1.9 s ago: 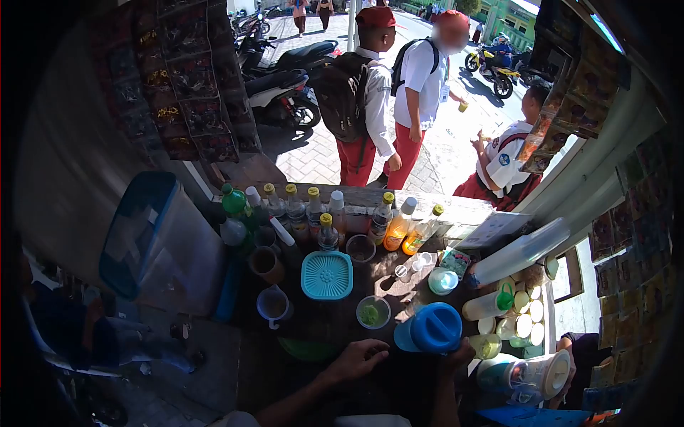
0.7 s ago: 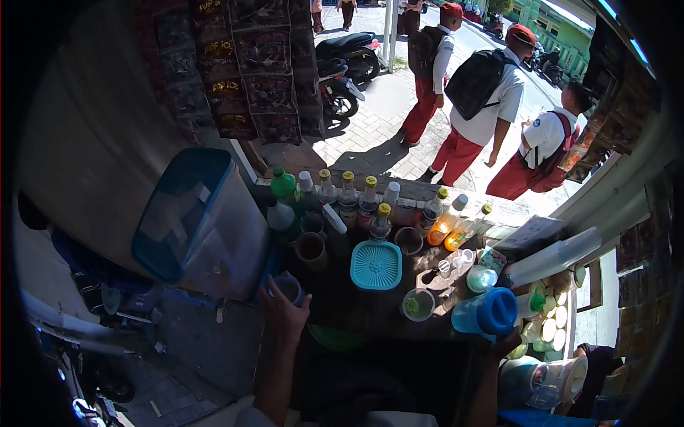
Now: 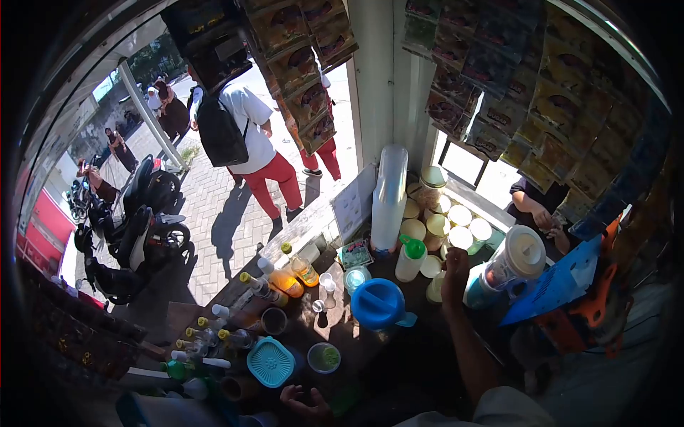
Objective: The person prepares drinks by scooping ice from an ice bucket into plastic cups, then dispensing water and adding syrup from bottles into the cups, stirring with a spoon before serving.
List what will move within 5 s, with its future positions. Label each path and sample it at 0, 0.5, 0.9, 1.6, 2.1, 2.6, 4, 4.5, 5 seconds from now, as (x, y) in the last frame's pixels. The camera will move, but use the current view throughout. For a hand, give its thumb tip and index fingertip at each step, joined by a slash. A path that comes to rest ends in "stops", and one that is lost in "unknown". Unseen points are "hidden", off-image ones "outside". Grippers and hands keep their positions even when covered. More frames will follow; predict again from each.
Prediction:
clear plastic cup with green mix: (324, 358) (324, 358) (326, 368) (321, 358) (328, 366) (328, 367) (333, 369) (335, 370) (339, 375)
long metal bar spoon: hidden hidden (435, 155) (317, 377) (321, 374) (318, 375) (323, 372) (333, 375) (343, 388)
left hand: (315, 389)/(292, 386) (347, 367)/(307, 360) (341, 373)/(313, 366) (335, 381)/(307, 376) (342, 369)/(313, 362) (316, 377)/(315, 377) (322, 378)/(322, 379) (346, 376)/(319, 367) (347, 381)/(324, 369)
right hand: (445, 253)/(442, 252) (406, 176)/(405, 181) (455, 138)/(455, 139) (329, 372)/(325, 372) (327, 374)/(323, 373) (319, 372)/(319, 369) (324, 368)/(325, 365) (337, 372)/(336, 368) (348, 386)/(346, 383)

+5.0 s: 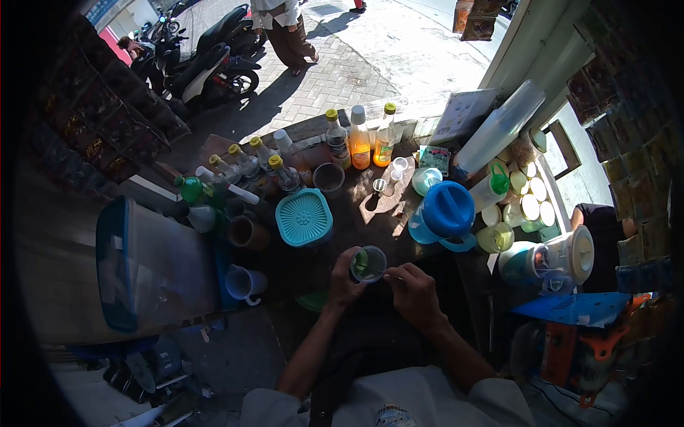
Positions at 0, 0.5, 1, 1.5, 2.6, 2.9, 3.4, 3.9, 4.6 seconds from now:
clear plastic cup with green mix: (368, 264) (362, 263) (358, 264) (351, 258) (351, 258) (353, 256) (355, 256) (357, 256) (356, 245)
long metal bar spoon: (382, 275) (372, 268) (368, 262) (353, 253) hidden hidden hidden hidden (359, 244)
left hand: (372, 275)/(358, 249) (371, 274)/(354, 248) (367, 274)/(349, 249) (360, 272)/(336, 250) (367, 273)/(344, 250) (366, 273)/(340, 252) (365, 274)/(341, 251) (364, 273)/(343, 252) (345, 267)/(331, 256)
right hand: (388, 276)/(388, 271) (376, 270)/(379, 268) (372, 266)/(375, 264) (354, 249)/(360, 247) (360, 254)/(361, 250) (360, 254)/(361, 249) (358, 249)/(361, 246) (362, 247)/(364, 244) (362, 242)/(364, 238)

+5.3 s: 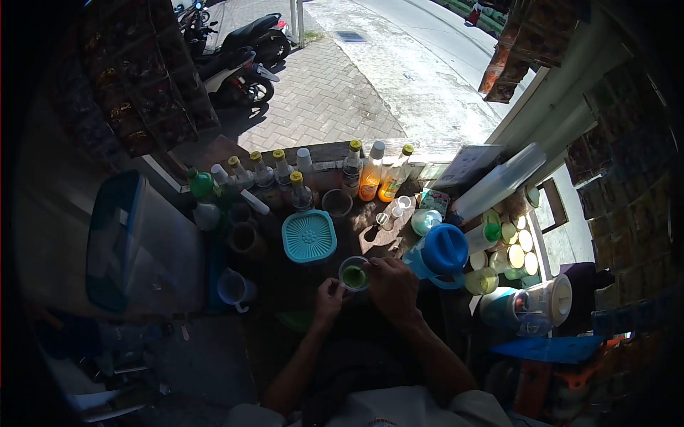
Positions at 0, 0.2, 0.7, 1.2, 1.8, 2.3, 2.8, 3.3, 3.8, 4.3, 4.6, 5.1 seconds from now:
small translucent measuring jug: (235, 288) (235, 288) (235, 288) (235, 288) (235, 288) (235, 288) (235, 288) (235, 288) (235, 288) (241, 286) (226, 333) (201, 325)
long metal bar spoon: (366, 267) (366, 265) hidden hidden (393, 266) (458, 268) (580, 220) (528, 181) hidden hidden hidden hidden
left hand: (343, 283)/(344, 286) (344, 284)/(346, 287) (345, 287)/(345, 288) (345, 285)/(345, 286) (346, 283)/(346, 284) (370, 287)/(347, 265) (324, 313)/(319, 304) (323, 318)/(318, 314) (289, 371)/(294, 377) (216, 359)/(221, 359) (178, 337)/(188, 340) (193, 333)/(188, 337)
right hand: (368, 265)/(370, 264) (369, 265)/(371, 263) (369, 266)/(372, 264) (370, 261)/(374, 259) (394, 272)/(397, 269) (508, 270)/(498, 274) (599, 236)/(592, 232) (527, 182)/(525, 185) (491, 265)/(489, 262) (236, 306)/(247, 307) (226, 335)/(233, 336) (210, 333)/(211, 331)

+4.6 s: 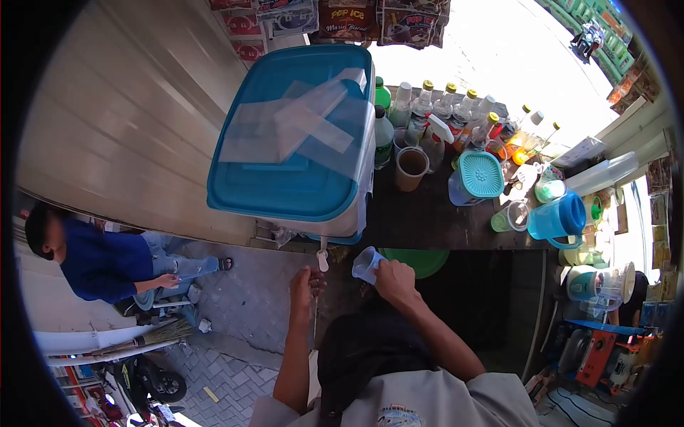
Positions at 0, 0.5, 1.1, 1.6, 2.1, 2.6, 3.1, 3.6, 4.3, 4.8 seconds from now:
small translucent measuring jug: (369, 265) (326, 255) stops
left hand: (307, 267)/(316, 271) (328, 263)/(315, 268) (328, 262)/(314, 267) (234, 211)/(219, 208) (262, 118)/(233, 107) (269, 123)/(232, 109) (242, 115)/(221, 110) (245, 112)/(234, 124) (244, 120)/(236, 128) (241, 122)/(234, 133)
right hand: (378, 266)/(385, 267) (345, 264)/(346, 262) (344, 264)/(344, 258) (343, 266)/(344, 262) (342, 260)/(338, 265) (347, 253)/(344, 259) (347, 251)/(344, 257) (345, 252)/(343, 257) stops

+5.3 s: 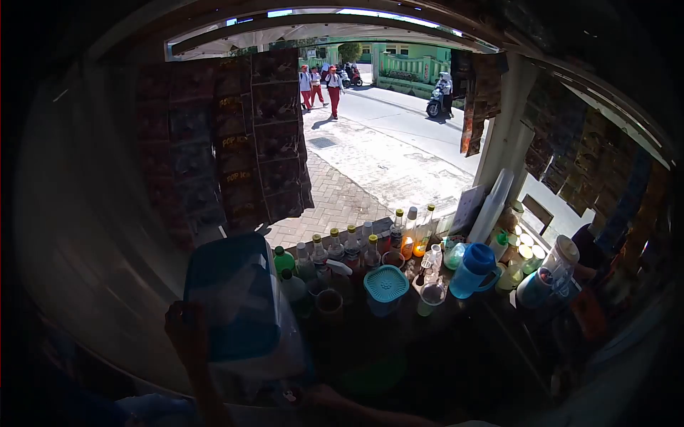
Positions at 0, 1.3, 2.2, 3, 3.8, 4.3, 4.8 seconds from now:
left hand: (196, 304)/(191, 307) (287, 398)/(295, 404) (294, 394)/(292, 402) (295, 395)/(295, 399) (289, 394)/(268, 391) (292, 396)/(286, 401) (293, 395)/(287, 403)

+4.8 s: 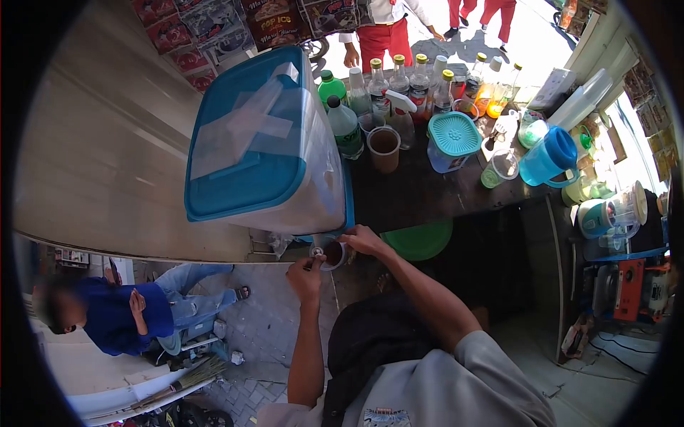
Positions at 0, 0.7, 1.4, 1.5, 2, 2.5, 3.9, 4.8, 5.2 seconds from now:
small translucent measuring jug: (329, 253) (328, 255) (323, 259) (322, 258) (445, 243) (535, 174) (538, 160) (416, 182) (421, 182)
left hand: (322, 256)/(315, 265) (324, 254)/(315, 264) (321, 253)/(320, 265) (316, 254)/(320, 268) (395, 265)/(397, 277) (506, 186)/(488, 159) (377, 324)/(375, 325) (442, 250)/(434, 240) (511, 185)/(486, 158)
right hand: (337, 238)/(345, 244) (336, 238)/(346, 245) (336, 243)/(343, 248) (338, 244)/(344, 249) (477, 223)/(475, 232) (560, 160)/(561, 169) (498, 153)/(504, 147) (483, 172)/(479, 172) (590, 115)/(595, 113)

